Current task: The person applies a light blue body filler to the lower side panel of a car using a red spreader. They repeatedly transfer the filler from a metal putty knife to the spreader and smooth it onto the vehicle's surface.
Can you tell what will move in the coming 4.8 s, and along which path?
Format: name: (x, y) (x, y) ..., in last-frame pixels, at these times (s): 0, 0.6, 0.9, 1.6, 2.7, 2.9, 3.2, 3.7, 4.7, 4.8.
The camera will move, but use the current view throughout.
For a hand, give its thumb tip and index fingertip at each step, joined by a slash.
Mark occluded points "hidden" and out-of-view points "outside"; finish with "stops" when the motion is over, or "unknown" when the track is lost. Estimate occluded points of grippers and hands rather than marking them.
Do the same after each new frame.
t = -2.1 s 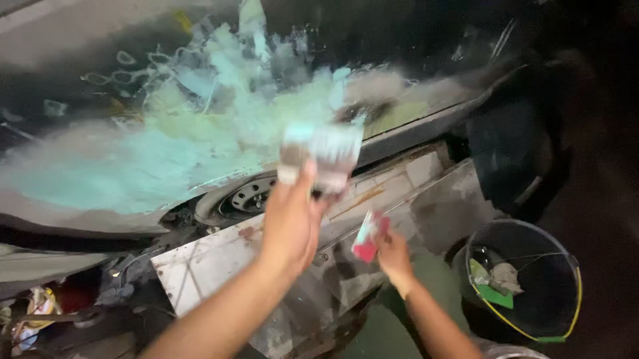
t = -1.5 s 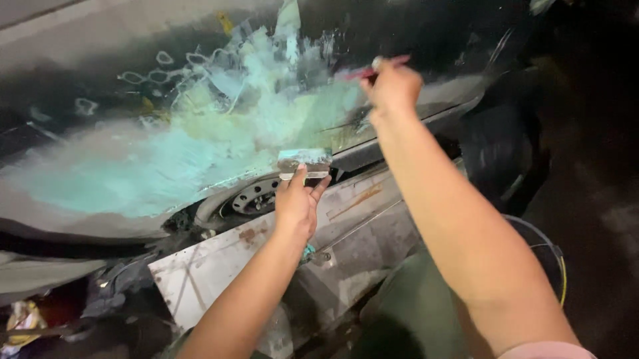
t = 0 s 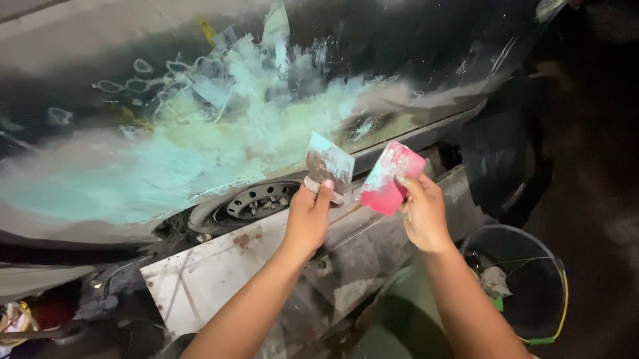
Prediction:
metal putty knife: (329, 166) (389, 51) (420, 19) (316, 192) (305, 214) (298, 222) (273, 227) (274, 234) (269, 221) (269, 228)
red plastic spreader: (391, 177) (401, 245) (400, 251) (373, 125) (409, 26) (370, 51) (353, 116) (362, 167) (322, 154) (313, 138)
left hand: (326, 181)/(333, 188) (368, 59)/(368, 42) (413, 13)/outside (312, 202)/(313, 202) (301, 221)/(300, 220) (296, 229)/(294, 225) (270, 236)/(270, 237) (267, 243)/(258, 251) (267, 231)/(269, 236) (271, 238)/(269, 242)
right hand: (402, 180)/(401, 178) (410, 246)/(407, 243) (407, 253)/(406, 252) (373, 135)/(363, 119) (425, 16)/(419, 24) (380, 73)/(373, 45) (354, 133)/(343, 109) (366, 164)/(364, 168) (323, 157)/(327, 152) (318, 135)/(323, 138)

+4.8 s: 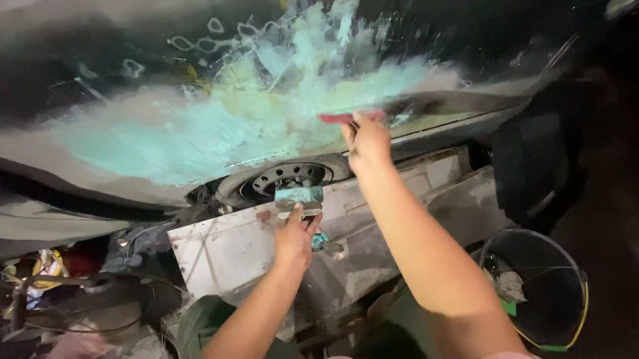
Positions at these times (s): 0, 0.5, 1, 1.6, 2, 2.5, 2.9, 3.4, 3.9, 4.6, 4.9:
metal putty knife: (299, 200) (340, 143) (347, 95) (302, 210) (303, 237) (297, 240) (277, 246) (293, 275) (276, 322) (296, 323) (288, 317)
red plastic spreader: (351, 117) (425, 191) (401, 253) (370, 210) (340, 113) (363, 93) (351, 129) (355, 226) (338, 295) (323, 307) (344, 299)
left hand: (300, 210)/(296, 215) (337, 146)/(337, 156) (329, 100)/(330, 84) (300, 217)/(303, 221) (302, 247)/(301, 242) (294, 249)/(281, 250) (274, 256)/(256, 266) (284, 287)/(289, 270) (270, 351)/outside outside/(289, 326) (281, 349)/(286, 317)
right hand: (357, 114)/(360, 118) (426, 196)/(430, 191) (407, 259)/(408, 256) (375, 208)/(372, 203) (343, 108)/(348, 109) (378, 113)/(363, 80) (349, 143)/(337, 123) (354, 237)/(351, 229) (343, 295)/(340, 271) (329, 306)/(329, 282) (351, 301)/(351, 279)

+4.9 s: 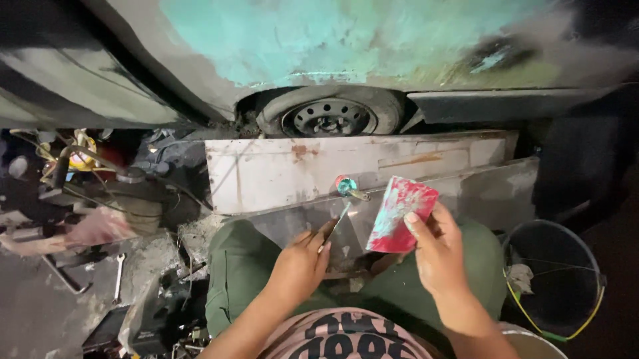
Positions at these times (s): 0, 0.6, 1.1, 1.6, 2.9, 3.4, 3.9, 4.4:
metal putty knife: (337, 223) (331, 259) (321, 251) (320, 218) (334, 241) (346, 248) (350, 240) (345, 258)
red plastic spreader: (401, 215) (393, 214) (379, 240) (391, 268) (418, 220) (386, 222) (382, 228) (391, 240)
left hand: (324, 251)/(337, 222) (305, 263)/(329, 245) (299, 248)/(319, 231) (282, 222)/(307, 202) (322, 265)/(322, 282) (342, 270)/(341, 249) (331, 270)/(341, 259) (331, 270)/(337, 272)
right hand: (411, 218)/(412, 200) (394, 215)/(396, 183) (389, 241)/(380, 214) (402, 268)/(391, 235) (426, 222)/(426, 213) (398, 222)/(396, 206) (392, 226)/(393, 213) (401, 245)/(392, 242)

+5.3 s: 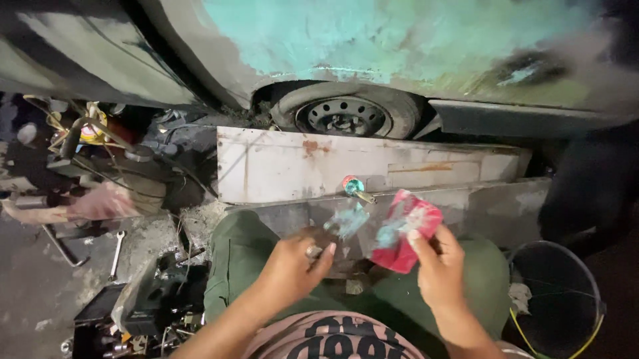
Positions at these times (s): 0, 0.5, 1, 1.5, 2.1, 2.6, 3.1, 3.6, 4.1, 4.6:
metal putty knife: (339, 227) (336, 225) (349, 251) (337, 237) (344, 224) (349, 254) (322, 219) (254, 68) outside outside
red plastic spreader: (405, 231) (382, 219) (390, 239) (415, 225) (382, 222) (392, 232) (399, 222) (395, 215) (393, 218) (389, 221)
left hand: (332, 248)/(318, 254) (315, 252)/(327, 241) (341, 262)/(350, 257) (327, 260)/(330, 269) (319, 253)/(336, 225) (337, 263)/(345, 260) (308, 237)/(308, 246) (245, 64)/(253, 67) outside outside
right hand: (412, 236)/(414, 224) (393, 217)/(393, 208) (402, 251)/(390, 241) (430, 239)/(424, 226) (394, 219)/(395, 211) (397, 242)/(391, 232) (414, 229)/(405, 219) (399, 218)/(396, 215) (396, 219)/(395, 219) (394, 222)/(396, 214)

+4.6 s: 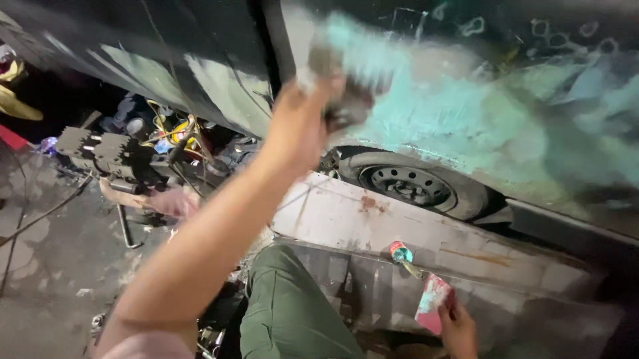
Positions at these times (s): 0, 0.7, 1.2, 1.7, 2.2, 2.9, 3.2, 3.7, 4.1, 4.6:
metal putty knife: (351, 70) (309, 247) (316, 244) (324, 244) (321, 243) (320, 243) (325, 243) stops
red plastic spreader: (435, 304) (349, 119) (360, 21) (364, 11) (372, 73) (362, 142) (352, 98) (398, 67) (463, 24) (412, 77)
left hand: (336, 73)/(349, 82) (309, 252)/(315, 257) (316, 247)/(320, 249) (322, 248)/(327, 249) (318, 249)/(316, 250) (319, 247)/(322, 254) (324, 247)/(328, 251) (322, 247)/(326, 249) (331, 249)/(335, 250) (328, 248)/(333, 254)
right hand: (441, 307)/(444, 298) (359, 119)/(356, 122) (386, 18)/(386, 21) (377, 34)/outside (358, 83)/(350, 76) (366, 138)/(370, 137) (367, 93)/(360, 102) outside (466, 32)/(471, 14) (413, 86)/(391, 70)

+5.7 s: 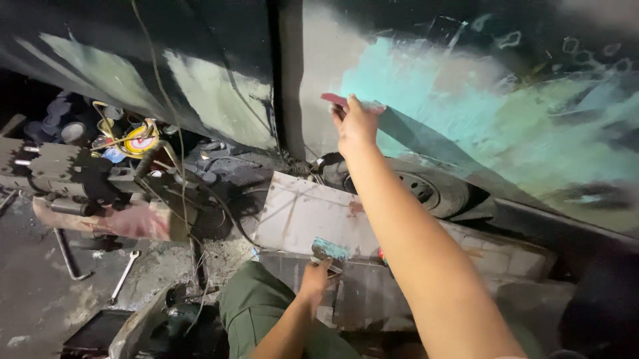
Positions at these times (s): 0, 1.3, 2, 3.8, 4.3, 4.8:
metal putty knife: (329, 254) (357, 79) (321, 188) (338, 89) (372, 180) (433, 256)
red plastic spreader: (351, 103) (447, 315) (423, 271) hidden (454, 260) (487, 231)
left hand: (329, 258)/(332, 260) (341, 65)/(344, 64) (311, 188)/(316, 192) (326, 75)/(330, 80) (353, 184)/(355, 194) (411, 263)/(395, 276)
right hand: (350, 94)/(349, 100) (445, 318)/(441, 317) (423, 271)/(421, 253) unknown

